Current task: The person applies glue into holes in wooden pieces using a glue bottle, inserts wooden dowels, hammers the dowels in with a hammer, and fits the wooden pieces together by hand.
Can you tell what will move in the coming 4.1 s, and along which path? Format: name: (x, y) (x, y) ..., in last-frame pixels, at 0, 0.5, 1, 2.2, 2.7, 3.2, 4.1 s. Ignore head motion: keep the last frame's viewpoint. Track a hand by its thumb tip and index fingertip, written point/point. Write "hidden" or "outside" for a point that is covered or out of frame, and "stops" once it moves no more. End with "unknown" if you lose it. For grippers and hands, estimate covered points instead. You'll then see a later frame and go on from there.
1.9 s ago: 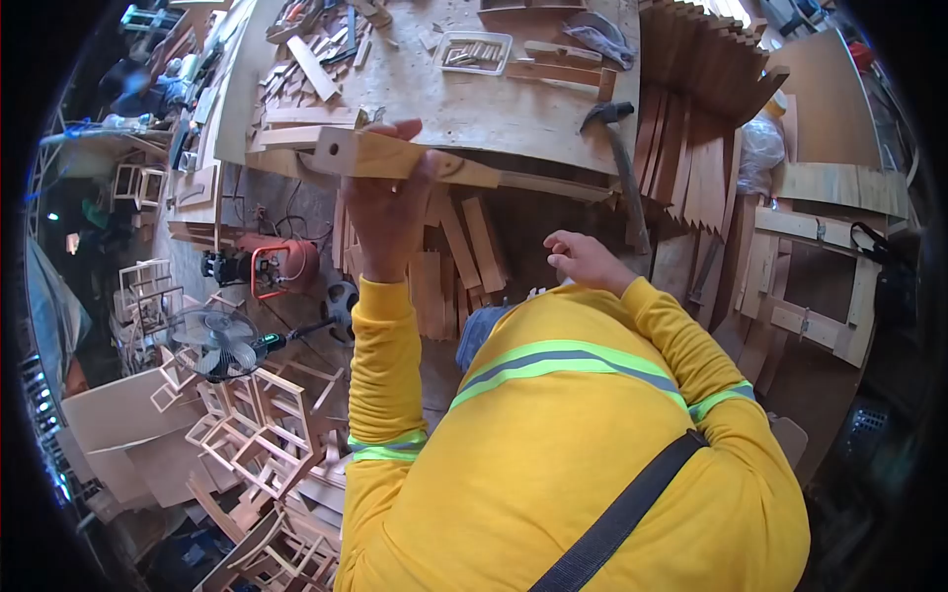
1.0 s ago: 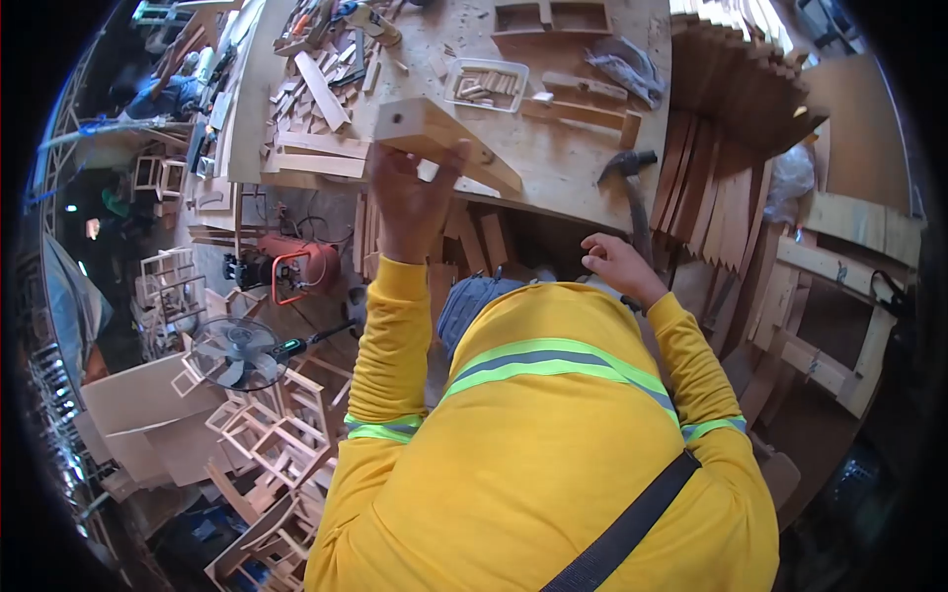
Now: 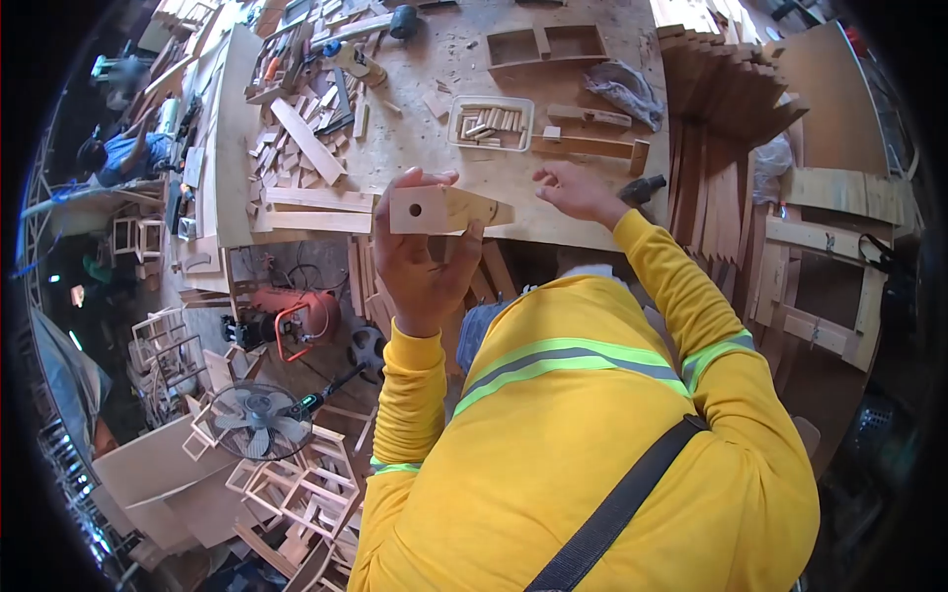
tapered wooden leg with end hole: (447, 210) (425, 184) (420, 206) (396, 186) (422, 183) (428, 171) (434, 174)
glue bottle with blue cap: (360, 64) (360, 64) (360, 64) (372, 56) (563, 34) (542, 27) (363, 106)
left hand: (483, 226)/(425, 172) (432, 188)/(416, 146) (445, 177)/(432, 149) (446, 161)/(378, 146) (474, 172)/(378, 136) (466, 154)/(415, 152) (461, 169)/(404, 166)
right hand: (538, 192)/(539, 181) (514, 180)/(512, 169) (462, 141)/(465, 142) (360, 39)/(353, 49) (579, 5)/(555, 11) outside (335, 92)/outside

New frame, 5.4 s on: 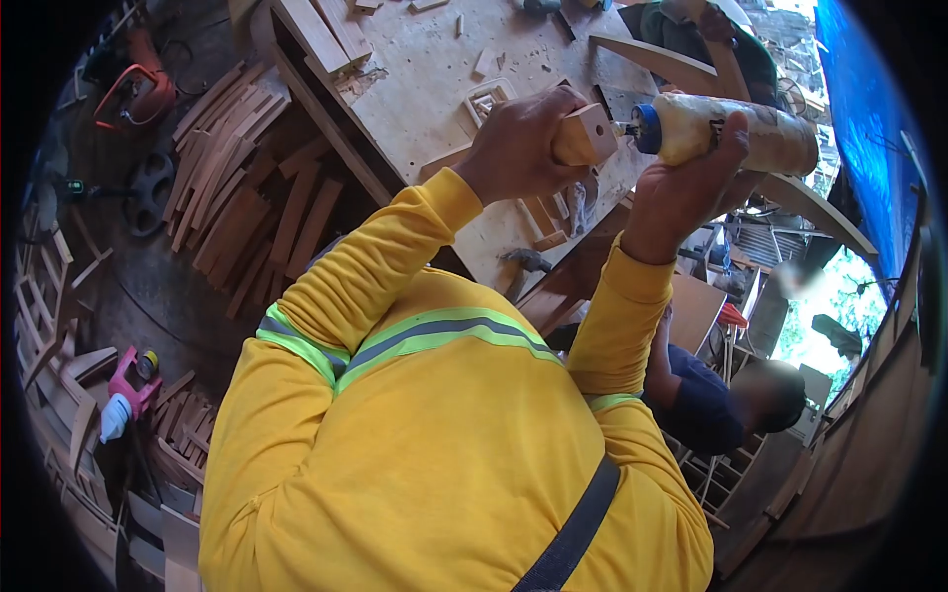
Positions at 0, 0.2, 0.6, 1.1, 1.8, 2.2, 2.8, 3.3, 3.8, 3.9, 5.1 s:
tapered wooden leg with end hole: (582, 138) (583, 137) (581, 138) (581, 139) (580, 142) (581, 144) (579, 144) (555, 160) (549, 153) (549, 153) (549, 145)
glue bottle with blue cap: (723, 135) (723, 134) (725, 134) (724, 133) (722, 128) (729, 131) (713, 106) (523, 51) (480, 37) (478, 37) (474, 43)
left hand: (590, 164)/(580, 112) (588, 164)/(581, 112) (591, 165)/(584, 111) (590, 164)/(584, 110) (588, 166)/(583, 113) (588, 169)/(583, 116) (587, 168)/(585, 116) (575, 176)/(568, 131) (569, 171)/(561, 130) (569, 172)/(562, 130) (575, 156)/(576, 115)
right hand: (721, 125)/(766, 136) (744, 129)/(768, 130) (704, 117)/(761, 133) (721, 115)/(760, 125) (735, 117)/(771, 127) (725, 109)/(791, 136) (750, 103)/(719, 76) (536, 31)/(517, 31) (475, 25)/(466, 26) (477, 25)/(461, 26) (592, 118)/(577, 125)

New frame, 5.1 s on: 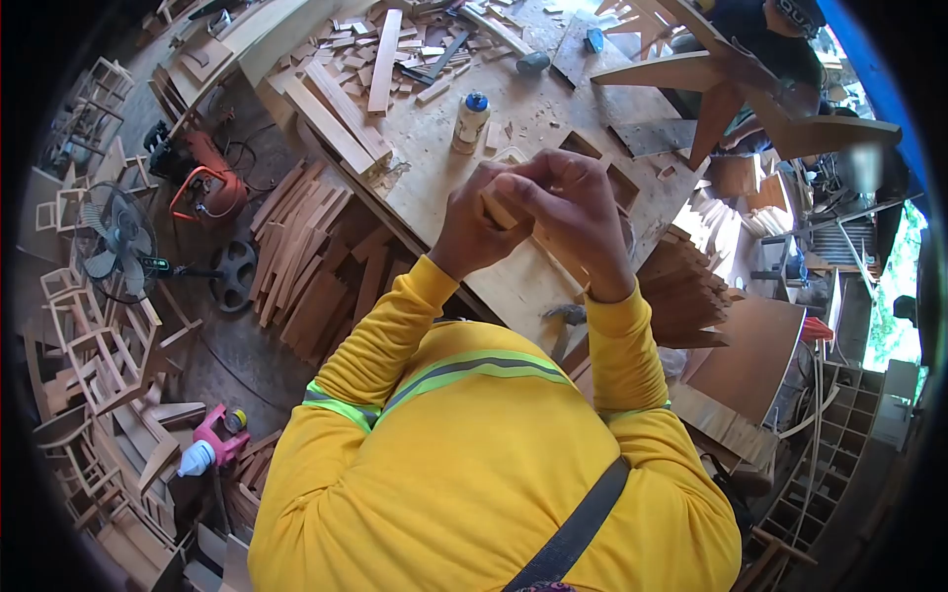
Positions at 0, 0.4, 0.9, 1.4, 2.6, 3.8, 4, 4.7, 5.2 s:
tapered wooden leg with end hole: (502, 207) (505, 193) (494, 193) (493, 196) (512, 195) (513, 199) (520, 197) stops
short wooden dowel: hidden hidden hidden hidden (552, 167) (524, 181) (535, 179) (543, 175) (532, 168)
left hand: (532, 210)/(516, 174) (538, 207)/(522, 176) (527, 203)/(513, 183) (526, 206)/(511, 184) (541, 208)/(516, 173) (536, 215)/(515, 169) (538, 217)/(518, 170) (552, 216)/(532, 173) (549, 211)/(526, 176)
right hand: (512, 175)/(508, 185) (582, 153)/(568, 167) (519, 194)/(518, 192) (513, 196)/(513, 190) (545, 172)/(562, 143) (523, 184)/(524, 169) (528, 183)/(529, 170) (536, 181)/(541, 166) (546, 212)/(582, 157)

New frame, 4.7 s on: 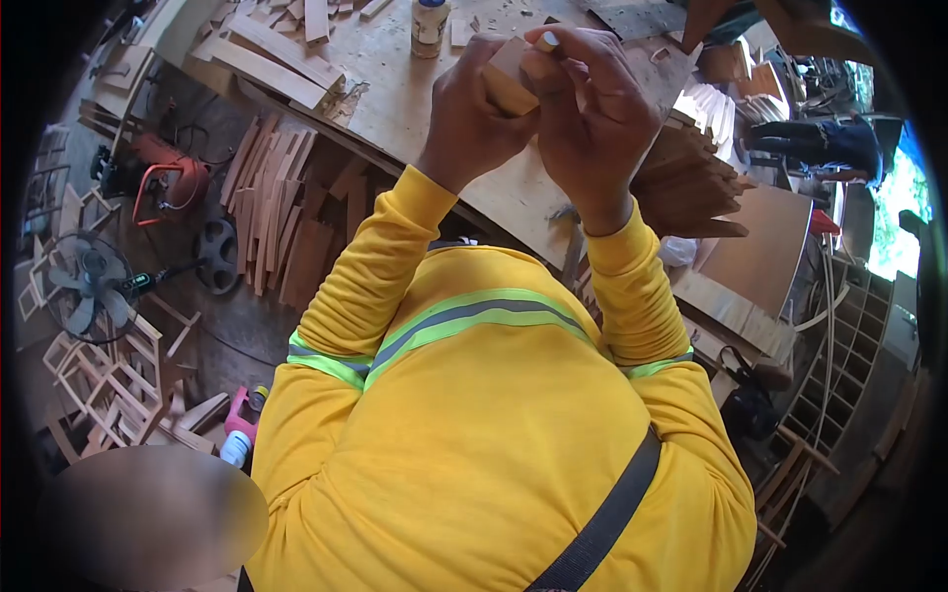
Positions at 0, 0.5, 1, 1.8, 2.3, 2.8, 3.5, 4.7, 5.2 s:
short wooden dowel: (544, 46) (521, 45) (494, 56) (537, 56) stops
claw hammer: (572, 240) (572, 240) (586, 230) (663, 220) (704, 86) (728, 78) (707, 109) (793, 156) (670, 131)
left hand: (557, 102)/(521, 52) (552, 95)/(514, 56) (542, 85)/(516, 64) (543, 91)/(506, 53) (545, 93)/(507, 54) (546, 85)/(510, 47) (542, 88)/(507, 51) (546, 102)/(507, 51) (552, 110)/(518, 63)
right hand: (534, 54)/(539, 34) (557, 92)/(592, 21) (566, 249)/(586, 238) (663, 221)/(640, 214) (734, 134)/(697, 81) (736, 153)/(714, 77) (744, 158)/(716, 76) (817, 218)/(787, 162) (672, 201)/(671, 183)

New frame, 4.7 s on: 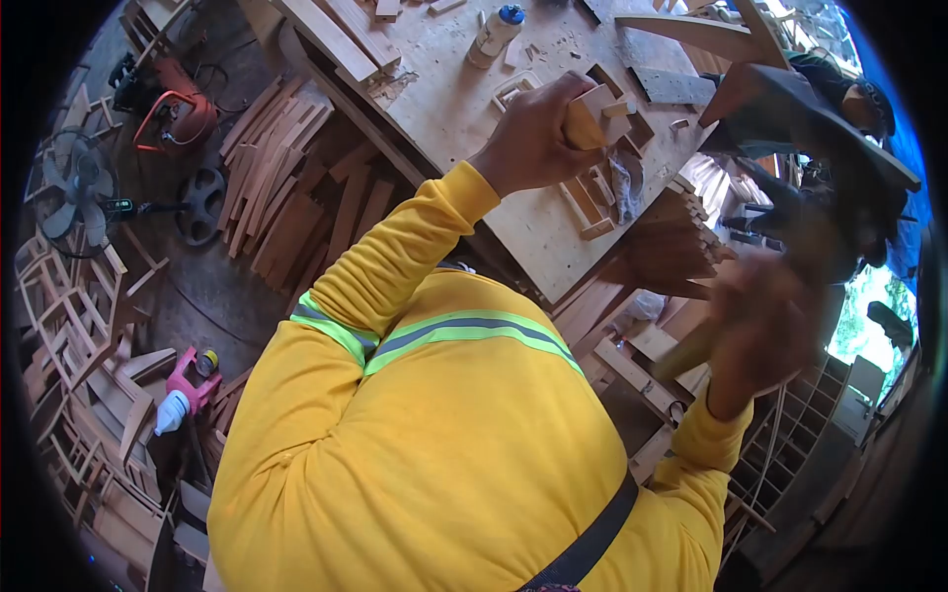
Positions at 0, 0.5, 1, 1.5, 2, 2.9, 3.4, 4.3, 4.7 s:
tapered wooden leg with end hole: (592, 118) (592, 120) (596, 120) (596, 121) (597, 121) (594, 118) (544, 70) (418, 141) (407, 123)
claw hammer: (792, 237) (717, 200) (787, 216) (842, 291) (791, 224) (717, 195) (588, 238) (556, 241) (556, 241)
left hand: (610, 147)/(594, 94) (611, 154)/(597, 107) (605, 152)/(595, 93) (610, 149)/(598, 96) (604, 151)/(597, 92) (606, 158)/(601, 99) (582, 97)/(553, 43) (390, 98)/(376, 93) (378, 95)/(352, 84)
right hand: (801, 283)/(786, 241) (709, 250)/(703, 238) (750, 262)/(772, 206) (812, 284)/(790, 229) (759, 266)/(763, 225) (709, 230)/(717, 176) (580, 254)/(595, 230) (448, 179)/(469, 158) (438, 177)/(457, 156)

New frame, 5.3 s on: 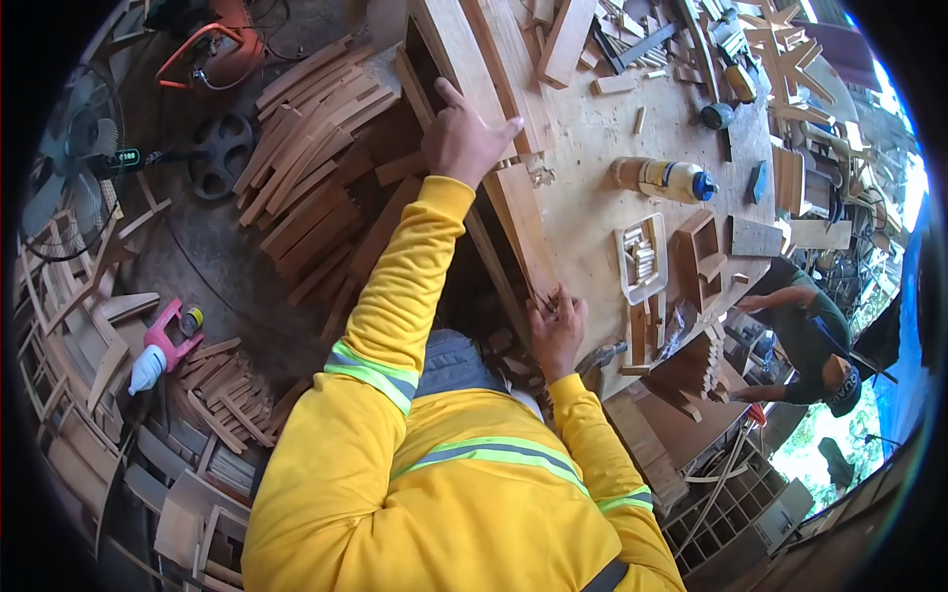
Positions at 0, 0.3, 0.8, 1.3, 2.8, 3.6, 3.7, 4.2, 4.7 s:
tapered wooden leg with end hole: (524, 234) (529, 237) (529, 239) (531, 243) (580, 447) (589, 484) (593, 485) (621, 472) (625, 475)
left hand: (511, 119)/(437, 85) (513, 130)/(444, 89) (521, 136)/(451, 95) (534, 135)/(472, 102) (530, 372)/(532, 362) (565, 399)/(564, 405) (567, 398)/(567, 403) (567, 395)/(567, 397) (566, 424)/(583, 409)
right hand: (534, 306)/(559, 285) (537, 307)/(561, 285) (544, 309)/(565, 288) (549, 313)/(567, 296) (611, 503)/(621, 474) (602, 549)/(627, 526) (610, 546)/(635, 523) (665, 514)/(670, 513) (667, 515)/(672, 514)

